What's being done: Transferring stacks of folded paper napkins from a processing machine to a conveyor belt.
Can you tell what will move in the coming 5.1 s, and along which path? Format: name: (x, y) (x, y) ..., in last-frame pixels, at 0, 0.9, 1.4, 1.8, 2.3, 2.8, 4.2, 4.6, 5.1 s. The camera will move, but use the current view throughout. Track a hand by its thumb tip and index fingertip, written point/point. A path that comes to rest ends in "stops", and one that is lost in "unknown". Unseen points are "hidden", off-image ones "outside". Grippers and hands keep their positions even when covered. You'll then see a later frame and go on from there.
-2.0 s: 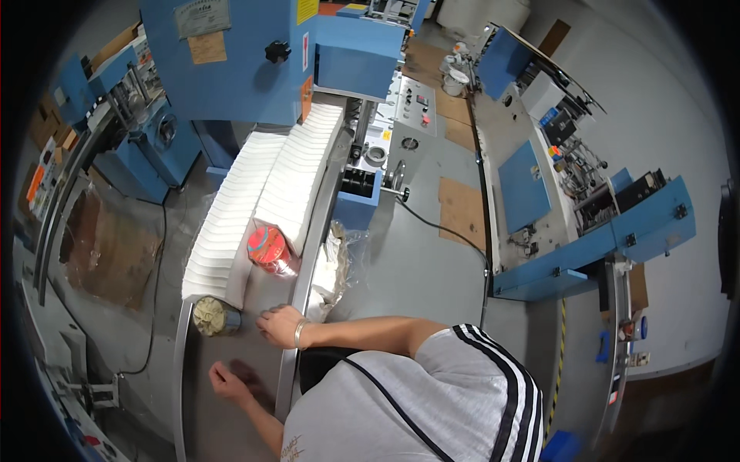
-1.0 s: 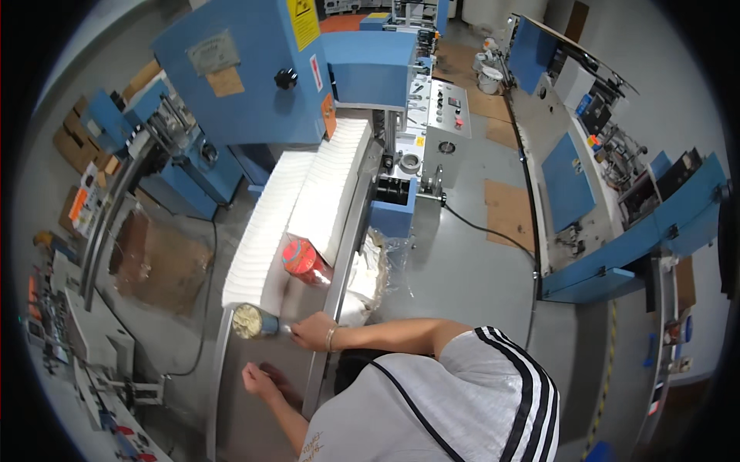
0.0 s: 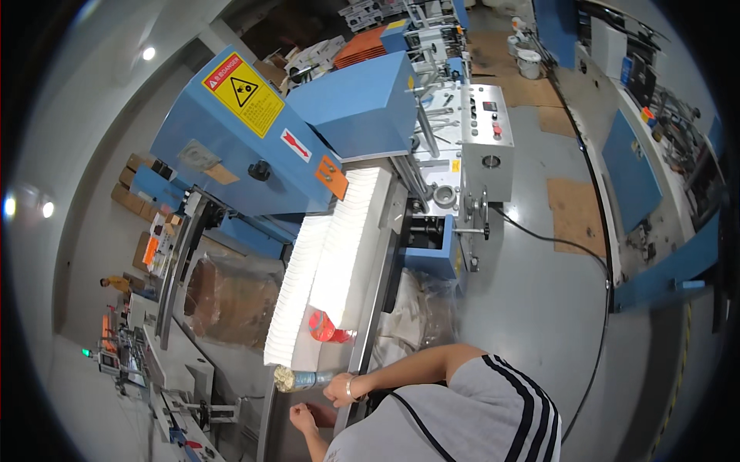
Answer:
jar with pale yellow contents: (294, 379) (294, 379) (294, 379) (294, 379) (294, 379) (303, 376) (322, 414) stops
long stack of white folded napkins: (296, 289) (296, 289) (296, 289) (296, 289) (296, 289) (296, 289) (300, 305) (304, 303) (307, 304)
left hand: (299, 403)/(302, 407) (295, 403)/(298, 407) (306, 397)/(307, 402) (313, 404)/(315, 407) (299, 389)/(289, 388) (321, 378)/(289, 363) (276, 353)/(286, 353) (280, 352)/(286, 363) (282, 352)/(289, 363)
right hand: (338, 405)/(336, 398) (337, 404)/(335, 399) (338, 397)/(338, 393) (342, 399)/(343, 393) (292, 372)/(279, 360) (298, 351)/(288, 353) (313, 285)/(308, 277) (317, 232)/(314, 230) (312, 222)/(315, 221)

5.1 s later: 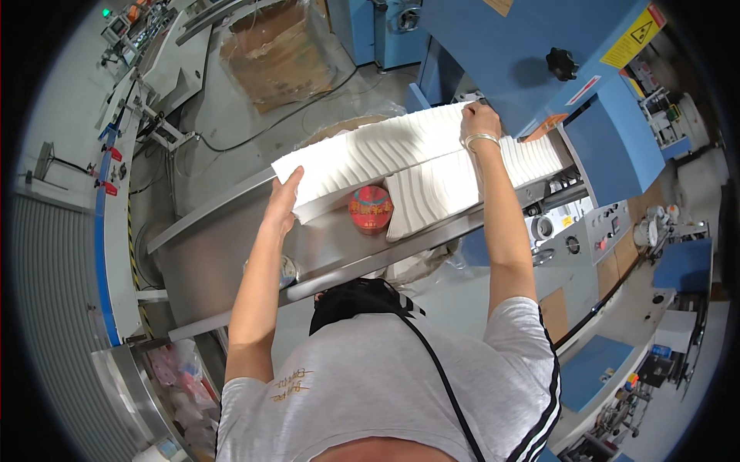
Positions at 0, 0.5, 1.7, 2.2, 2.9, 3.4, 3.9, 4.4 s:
jar with pale yellow contents: (284, 271) (284, 271) (284, 271) (284, 271) (284, 271) (284, 271) (269, 268) (380, 124)
long stack of white folded napkins: (373, 154) (369, 152) (368, 141) (364, 151) (251, 207) (254, 222) (268, 214) (268, 211)
left hand: (301, 168)/(287, 175) (298, 168)/(292, 171) (288, 164)/(303, 169) (293, 169)/(304, 169) (194, 225)/(206, 221) (202, 238)/(204, 223) (205, 240)/(204, 227) (199, 237)/(201, 227)
right hand: (468, 108)/(468, 109) (470, 106)/(468, 108) (422, 117)/(443, 112) (418, 123)/(438, 124) (296, 165)/(317, 161) (314, 189)/(340, 174) (267, 279)/(276, 245) (375, 131)/(402, 95)

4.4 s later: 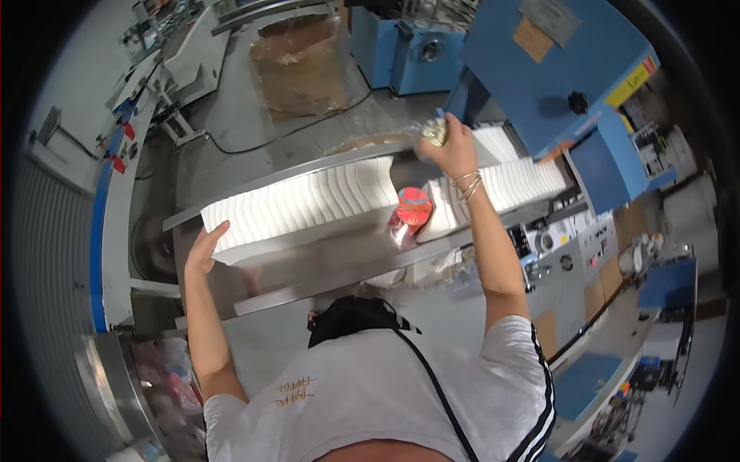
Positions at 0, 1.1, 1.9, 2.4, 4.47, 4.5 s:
jar with pale yellow contents: (432, 137) (461, 162) (461, 162) (461, 162) hidden hidden
long stack of white folded napkins: (303, 207) (287, 214) (264, 249) (262, 253) (120, 394) (121, 395)
left hand: (224, 223)/(223, 216) (229, 223)/(228, 217) (200, 256)/(204, 250) (215, 262)/(221, 253) (106, 338)/(98, 358) (107, 339)/(99, 357)
right hand: (422, 144)/(448, 117) (345, 196)/(376, 190) (353, 217)/(352, 222) (313, 254)/(321, 230) (103, 344)/(114, 347) (103, 342)/(114, 346)

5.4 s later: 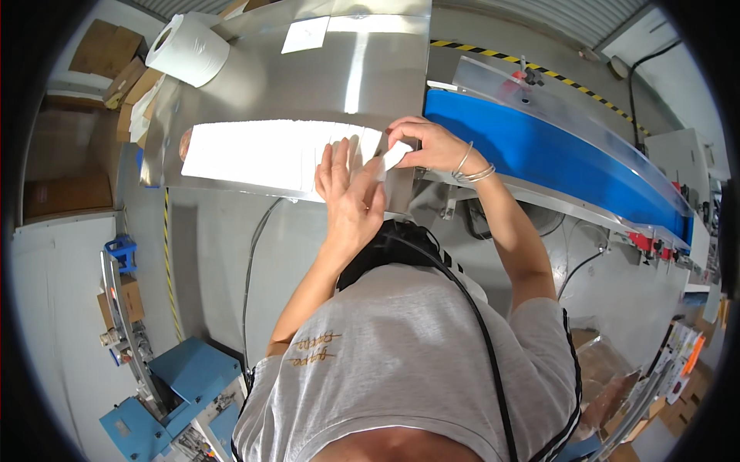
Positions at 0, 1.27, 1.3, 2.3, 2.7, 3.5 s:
small bundle of white napkins: (394, 156) (620, 187) (620, 187) (620, 187) hidden hidden
small bundle of white napkins: hidden (501, 132) (504, 132) (644, 201) stops
small bundle of white napkins: hidden hidden hidden (357, 145) (394, 149) (548, 151)
left hand: (372, 188)/(378, 163) (347, 176)/(346, 154) (347, 176)/(346, 155) (340, 179)/(342, 161) (338, 175)/(323, 150) (330, 178)/(336, 160)
right hand: (401, 161)/(391, 142) (517, 121)/(539, 119) (512, 121)/(534, 114) (445, 135)/(449, 106) (408, 133)/(410, 127) (361, 157)/(353, 127)

